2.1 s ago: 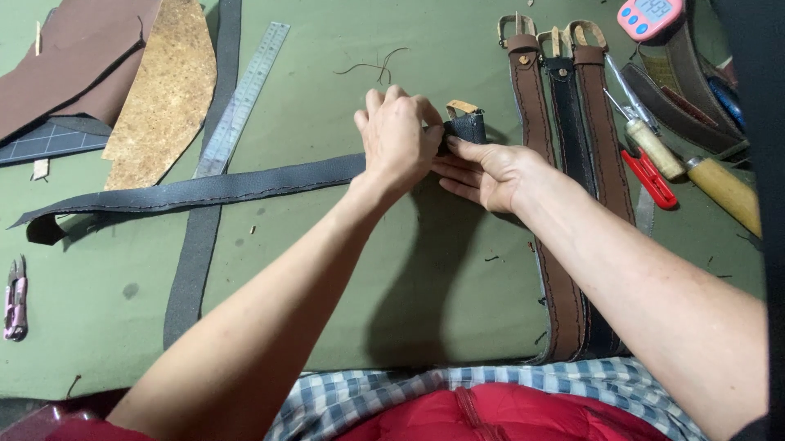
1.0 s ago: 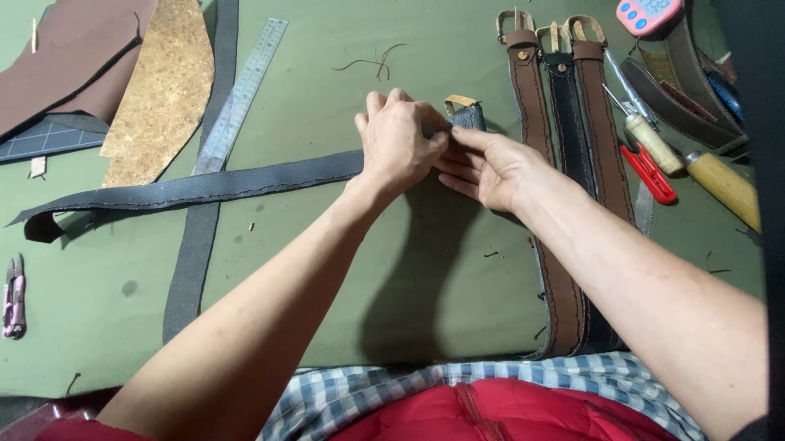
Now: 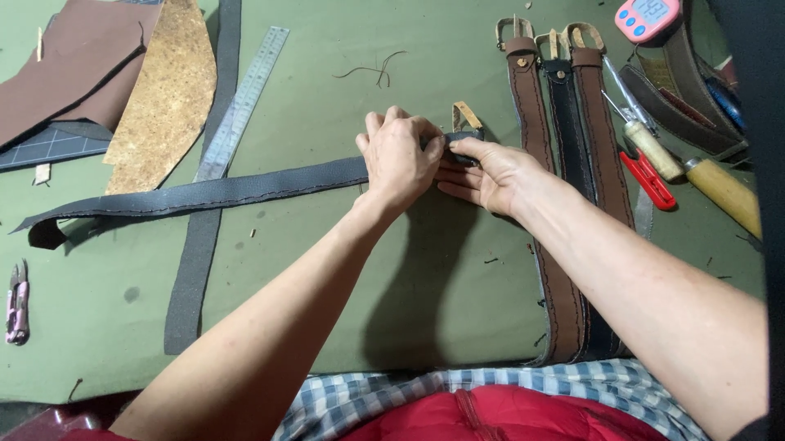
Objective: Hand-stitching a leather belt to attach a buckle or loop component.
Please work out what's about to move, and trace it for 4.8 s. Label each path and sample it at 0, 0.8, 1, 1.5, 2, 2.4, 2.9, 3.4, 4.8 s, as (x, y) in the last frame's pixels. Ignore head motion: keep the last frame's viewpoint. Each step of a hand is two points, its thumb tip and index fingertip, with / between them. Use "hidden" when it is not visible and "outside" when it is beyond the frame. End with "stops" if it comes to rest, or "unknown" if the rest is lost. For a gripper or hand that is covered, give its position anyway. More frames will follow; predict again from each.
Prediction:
left hand: (440, 145)/(436, 143) (442, 144)/(422, 135) (442, 142)/(420, 134) (443, 140)/(419, 132) (440, 138)/(425, 132) (443, 146)/(423, 131) (445, 147)/(430, 140) (450, 137)/(433, 134) (446, 149)/(434, 147)

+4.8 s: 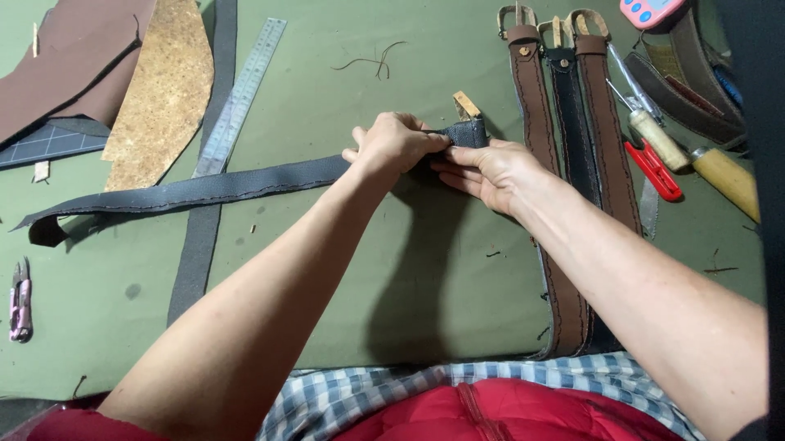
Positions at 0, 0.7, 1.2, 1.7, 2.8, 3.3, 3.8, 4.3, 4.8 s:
left hand: (447, 142)/(435, 139) (437, 139)/(421, 125) (448, 142)/(425, 134) (449, 137)/(425, 126) (456, 125)/(436, 131) (444, 138)/(434, 130) (447, 139)/(434, 132) (449, 144)/(434, 135) (451, 144)/(437, 136)
right hand: (446, 151)/(465, 141) (446, 139)/(478, 140) (450, 137)/(466, 137) (452, 136)/(486, 141) (453, 144)/(454, 142) (451, 144)/(459, 141) (447, 146)/(451, 141) (442, 148)/(466, 139) (444, 152)/(459, 137)

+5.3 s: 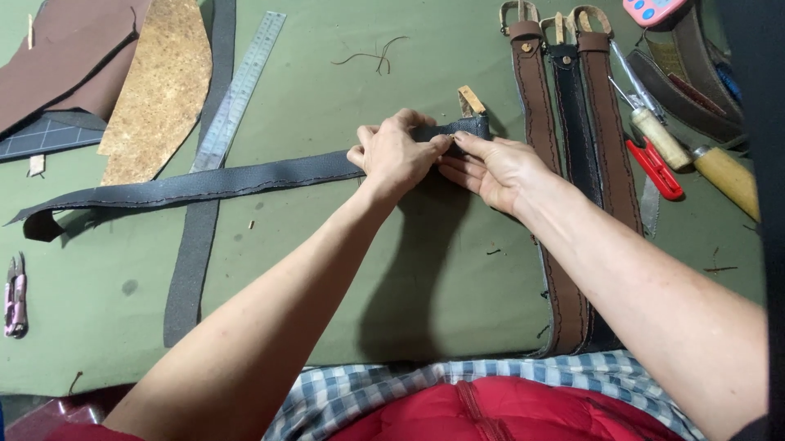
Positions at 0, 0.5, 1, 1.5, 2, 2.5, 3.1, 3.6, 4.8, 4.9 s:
left hand: (446, 145)/(430, 127) (448, 148)/(415, 125) (435, 142)/(415, 124) (443, 137)/(411, 127) (445, 132)/(411, 120) (451, 131)/(425, 122) (449, 132)/(430, 130) (440, 117)/(427, 124) (454, 132)/(434, 127) (453, 134)/(431, 126)
right hand: (450, 134)/(488, 136) (453, 134)/(487, 138) (451, 133)/(488, 137) (450, 134)/(472, 135) (452, 135)/(474, 137) (452, 137)/(455, 136) (448, 134)/(455, 136) (448, 134)/(482, 138) (447, 136)/(462, 133) (447, 137)/(461, 134)

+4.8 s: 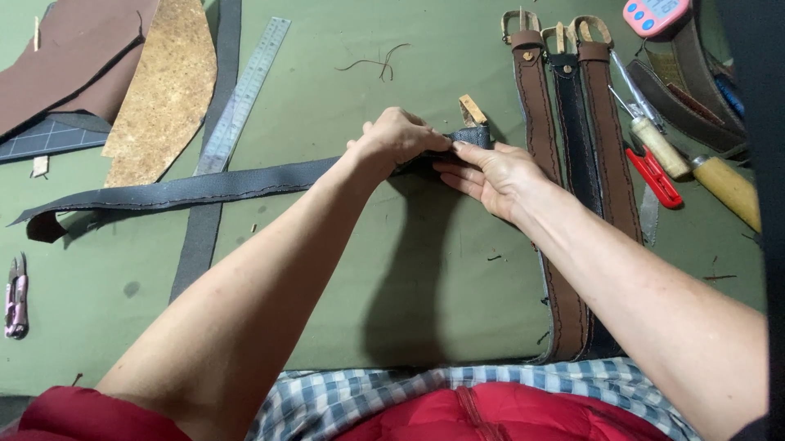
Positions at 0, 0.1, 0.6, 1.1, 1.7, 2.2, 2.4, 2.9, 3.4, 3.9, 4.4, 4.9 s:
black stitched leather belt with buckle: (261, 180) (262, 180) (262, 182) (262, 181) (242, 184) (333, 173) (331, 174) (333, 171) (332, 176) (336, 176) (332, 176) (326, 176)
left hand: (457, 140)/(437, 134) (456, 141)/(434, 132) (463, 136)/(437, 133) (453, 142)/(437, 137) (449, 130)/(435, 139) (447, 137)/(436, 139) (446, 135)/(444, 144) (443, 127)/(432, 129) (436, 124)/(433, 137) (455, 118)/(442, 140) (447, 115)/(445, 136) (447, 136)/(451, 140)
right hand: (450, 143)/(465, 140) (450, 144)/(463, 141) (452, 142)/(466, 140) (452, 147)/(474, 143) (449, 149)/(460, 136) (450, 158)/(458, 137) (450, 157)/(457, 134) (447, 146)/(455, 131) (451, 143)/(451, 130) (446, 145)/(451, 140) stops

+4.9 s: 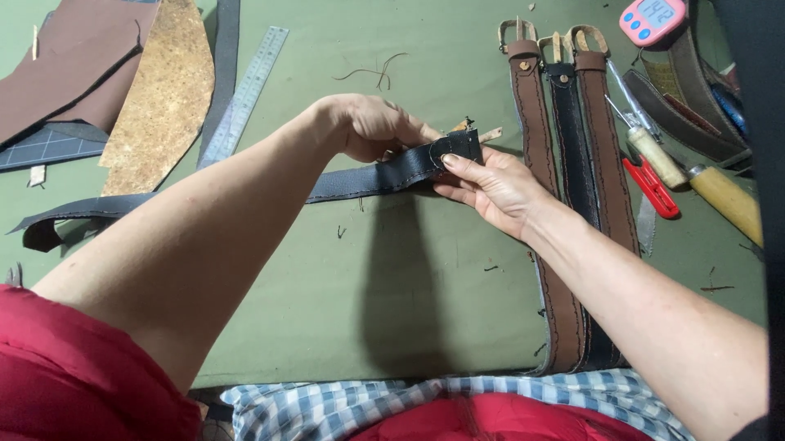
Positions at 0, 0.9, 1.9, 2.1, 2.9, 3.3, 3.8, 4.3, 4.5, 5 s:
black stitched leather belt with buckle: (324, 186) (318, 188) (295, 189) (204, 194) (203, 220) (194, 221) (206, 219) (179, 221) (178, 220) (268, 221)
left hand: (445, 147)/(449, 151) (440, 152)/(450, 153) (402, 138)/(420, 133) (398, 135)/(405, 135) (375, 121)/(385, 143) (366, 124)/(383, 138) (370, 103)/(402, 116) (352, 122)/(372, 133) (363, 113)/(378, 132) (358, 136)/(375, 131)
right hand: (442, 156)/(444, 152) (448, 157)/(457, 140) (419, 136)/(418, 104) (411, 140)/(406, 104) (398, 134)/(401, 102) (389, 125)/(390, 103) (387, 125)/(388, 95) (386, 126)/(388, 93) (389, 129)/(391, 97) (384, 137)/(384, 106)

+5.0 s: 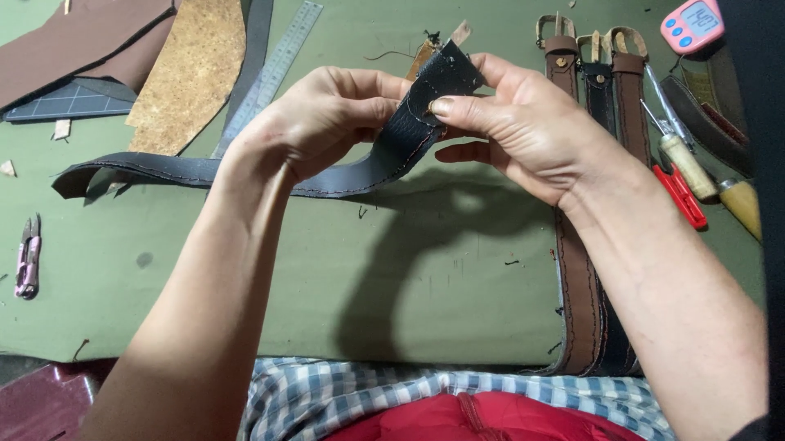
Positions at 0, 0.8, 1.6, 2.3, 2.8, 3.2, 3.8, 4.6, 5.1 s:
black stitched leather belt with buckle: (307, 185) (226, 173) (232, 173) (231, 174) (240, 174) (236, 173) (230, 173) (237, 172) (224, 171)
left hand: (407, 105)/(422, 104) (413, 84)/(428, 114) (413, 82)/(432, 100) (416, 97)/(418, 108) (423, 90)/(440, 106) (415, 89)/(434, 102) (405, 87)/(413, 115) (416, 88)/(430, 103) (403, 105)/(412, 114)

